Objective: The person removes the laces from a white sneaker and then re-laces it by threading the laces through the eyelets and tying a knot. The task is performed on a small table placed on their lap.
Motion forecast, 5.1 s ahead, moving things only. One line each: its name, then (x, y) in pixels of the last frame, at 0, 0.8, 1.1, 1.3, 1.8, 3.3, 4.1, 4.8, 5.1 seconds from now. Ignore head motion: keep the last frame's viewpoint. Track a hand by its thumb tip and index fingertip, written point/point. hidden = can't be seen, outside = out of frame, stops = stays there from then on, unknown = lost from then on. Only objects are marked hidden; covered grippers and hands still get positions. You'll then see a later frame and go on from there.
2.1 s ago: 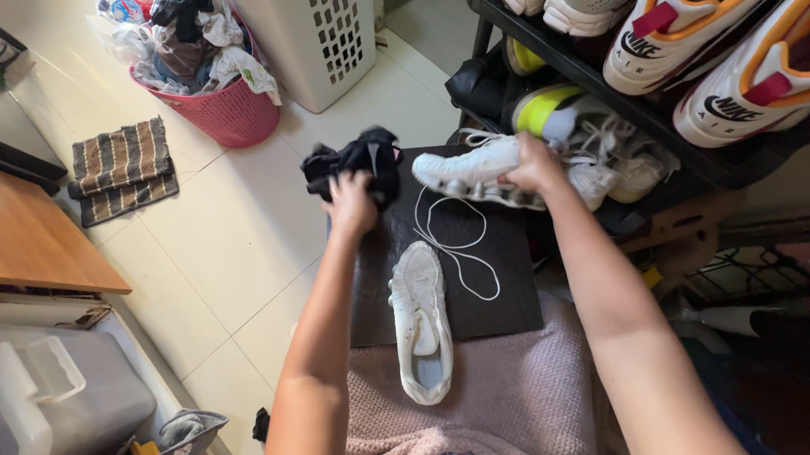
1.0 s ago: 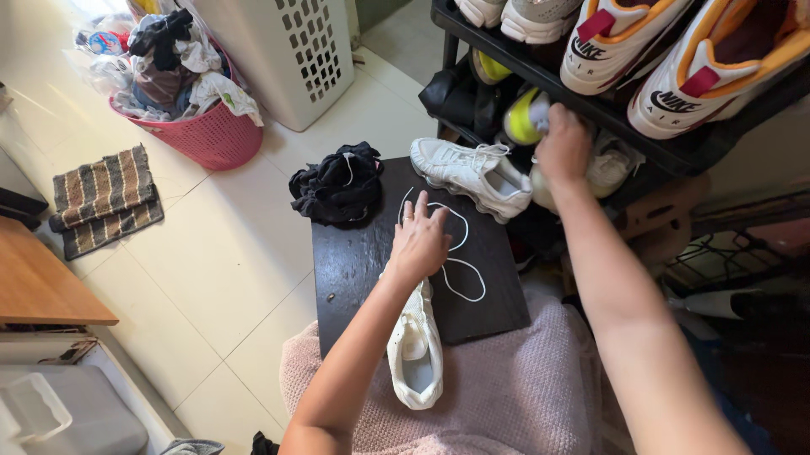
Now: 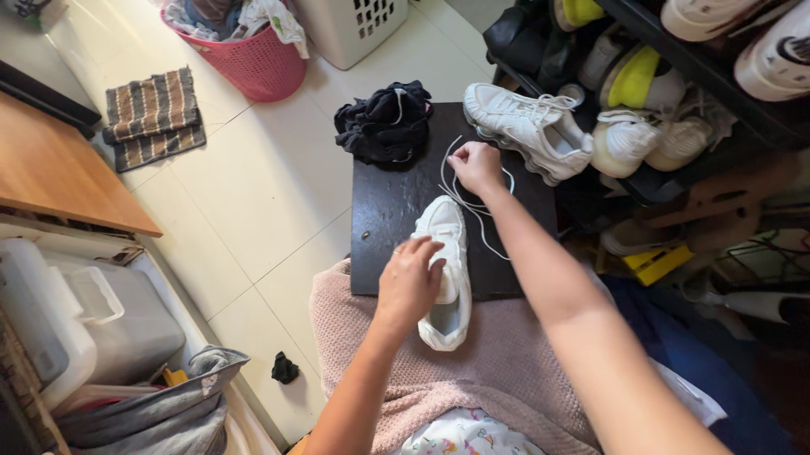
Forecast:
white shoelace: (463, 200) (482, 201) (481, 196) (478, 199) (467, 199) (456, 196) (484, 209) (401, 233) (428, 234)
left hand: (441, 261)/(439, 244) (433, 238)/(432, 229) (442, 233)/(438, 226) (443, 233)/(440, 226) (449, 235)/(448, 227) (442, 228)/(444, 221) (442, 228)/(444, 225) (261, 240)/(265, 240) (240, 219)/(244, 214)
right hand: (448, 157)/(457, 158) (492, 199)/(486, 194) (475, 224)/(476, 220) (473, 225)/(474, 222) (470, 229)/(470, 222) (469, 224)/(471, 217) (466, 226)/(461, 221) (487, 226)/(481, 210) (535, 214)/(530, 207)

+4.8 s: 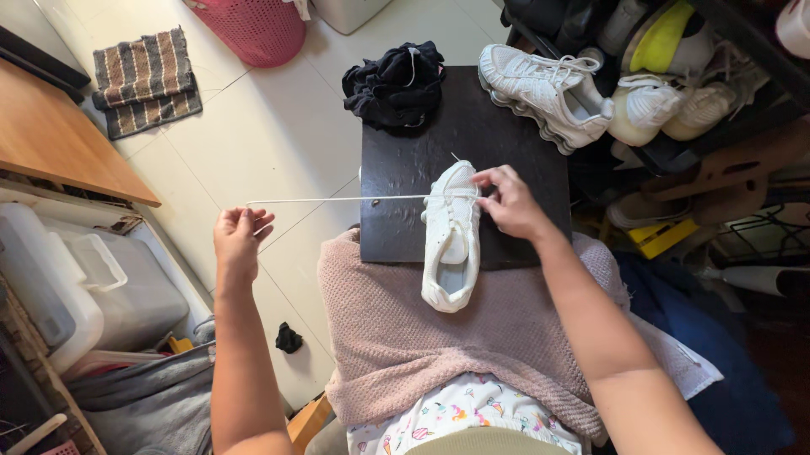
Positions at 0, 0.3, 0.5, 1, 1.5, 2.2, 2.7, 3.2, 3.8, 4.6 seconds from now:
white shoelace: (399, 197) (426, 196) (438, 197) (480, 197) (467, 192) (478, 193) (478, 200) (486, 208) (481, 213) (505, 177)
left hand: (247, 208)/(251, 208) (225, 186)/(230, 181) (204, 167)/(205, 163) (483, 184)/(483, 175) (443, 161)/(443, 167) (489, 136)/(491, 109) (500, 150)/(509, 142) (494, 150)/(499, 147) (496, 162)/(503, 156) (506, 179)/(512, 163)
right hand: (481, 199)/(476, 182) (529, 188)/(524, 182) (567, 182)/(565, 176) (484, 181)/(487, 175) (510, 167)/(494, 156) (502, 150)/(493, 157) (502, 148)/(487, 167) (510, 161)/(508, 142) (509, 147)/(509, 142) (546, 114)/(543, 118)

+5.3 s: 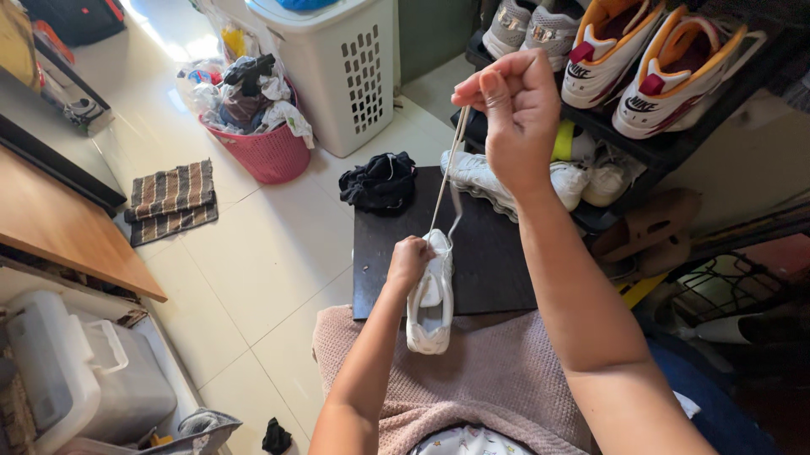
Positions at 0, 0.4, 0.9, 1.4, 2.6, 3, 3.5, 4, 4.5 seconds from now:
white shoelace: (448, 183) (447, 172) (438, 162) (426, 192) (449, 198) (471, 231) (444, 208) (451, 204) (453, 206)
left hand: (433, 253)/(424, 251) (438, 245)/(432, 236) (429, 239)/(427, 238) (423, 156)/(430, 161) (418, 184)/(417, 180) (439, 274)/(412, 256) (422, 272)/(408, 262) (411, 271)/(402, 259) (411, 273)/(402, 262)
right hand: (486, 71)/(492, 75) (474, 58)/(478, 62) (449, 50)/(457, 52) (460, 65)/(466, 70) (543, 167)/(546, 166) (488, 185)/(487, 185) (441, 228)/(434, 223) (416, 241)/(413, 238) (420, 241)/(416, 241)

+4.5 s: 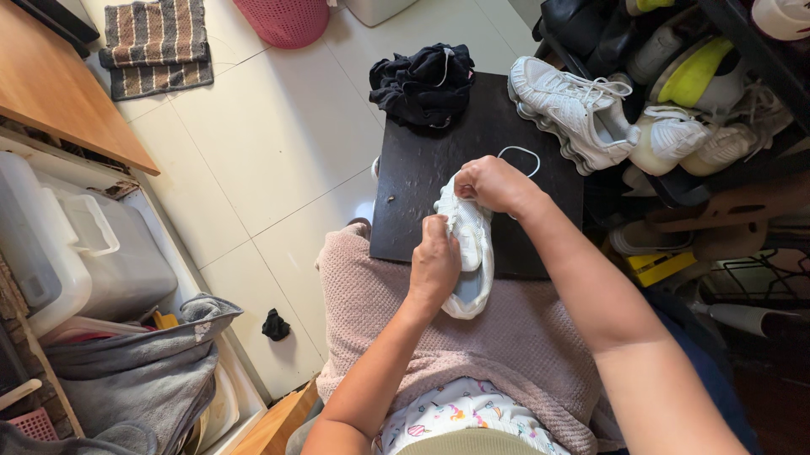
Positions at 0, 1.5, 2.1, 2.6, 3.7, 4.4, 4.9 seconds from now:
white shoelace: (519, 158) (523, 156) (522, 160) (533, 156) (534, 160) (535, 173) (535, 172)
right hand: (465, 194)/(461, 192) (473, 199)/(468, 198) (500, 207)/(499, 204) (500, 201)/(498, 199) (497, 207)/(493, 202) (500, 206)/(500, 200) (498, 204)/(497, 197)

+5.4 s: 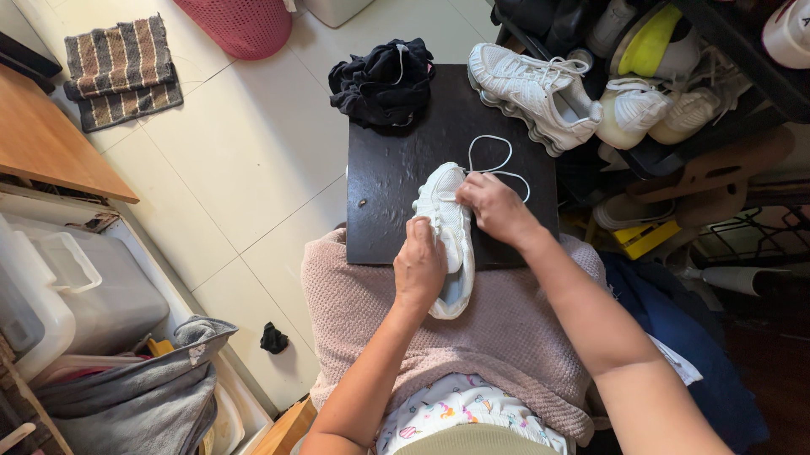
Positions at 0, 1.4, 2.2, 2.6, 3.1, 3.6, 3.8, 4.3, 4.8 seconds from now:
white laced sneaker: (533, 95) (533, 95) (514, 100) (499, 115) (504, 108) (508, 92) (506, 92) (508, 93) (512, 89)
right hand: (467, 201)/(460, 200) (525, 139)/(523, 141) (536, 90)/(537, 107) (524, 97)/(539, 96) (526, 93)/(523, 88) (526, 77)/(525, 73) (525, 78)/(523, 73) (524, 84)/(521, 58) (466, 208)/(458, 200)

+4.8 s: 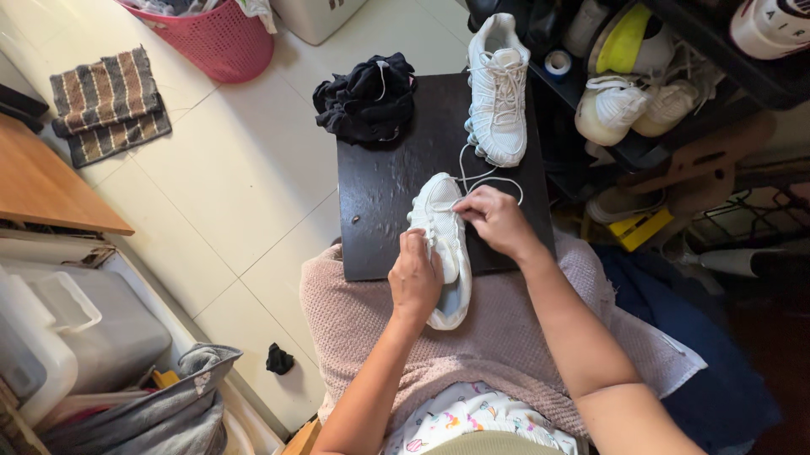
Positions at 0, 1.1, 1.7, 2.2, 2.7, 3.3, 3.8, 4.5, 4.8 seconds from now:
white shoelace: (478, 181) (481, 182) (472, 196) (539, 222) (553, 229) (473, 192) (467, 182) (449, 190) (435, 195)
left hand: (432, 248)/(421, 234) (439, 248)/(425, 237) (437, 247)/(424, 235) (436, 248)/(423, 237) (436, 247)/(422, 236) (449, 179)/(433, 170) (444, 171)/(437, 169) (419, 208)/(419, 203) (403, 204)/(400, 201)
right hand: (464, 214)/(456, 207) (448, 224)/(448, 223) (482, 229)/(479, 230) (727, 220)/(725, 216) (780, 233)/(769, 224) (480, 214)/(485, 195) (463, 190)/(468, 185) (470, 181)/(472, 174) (446, 153)/(443, 140)

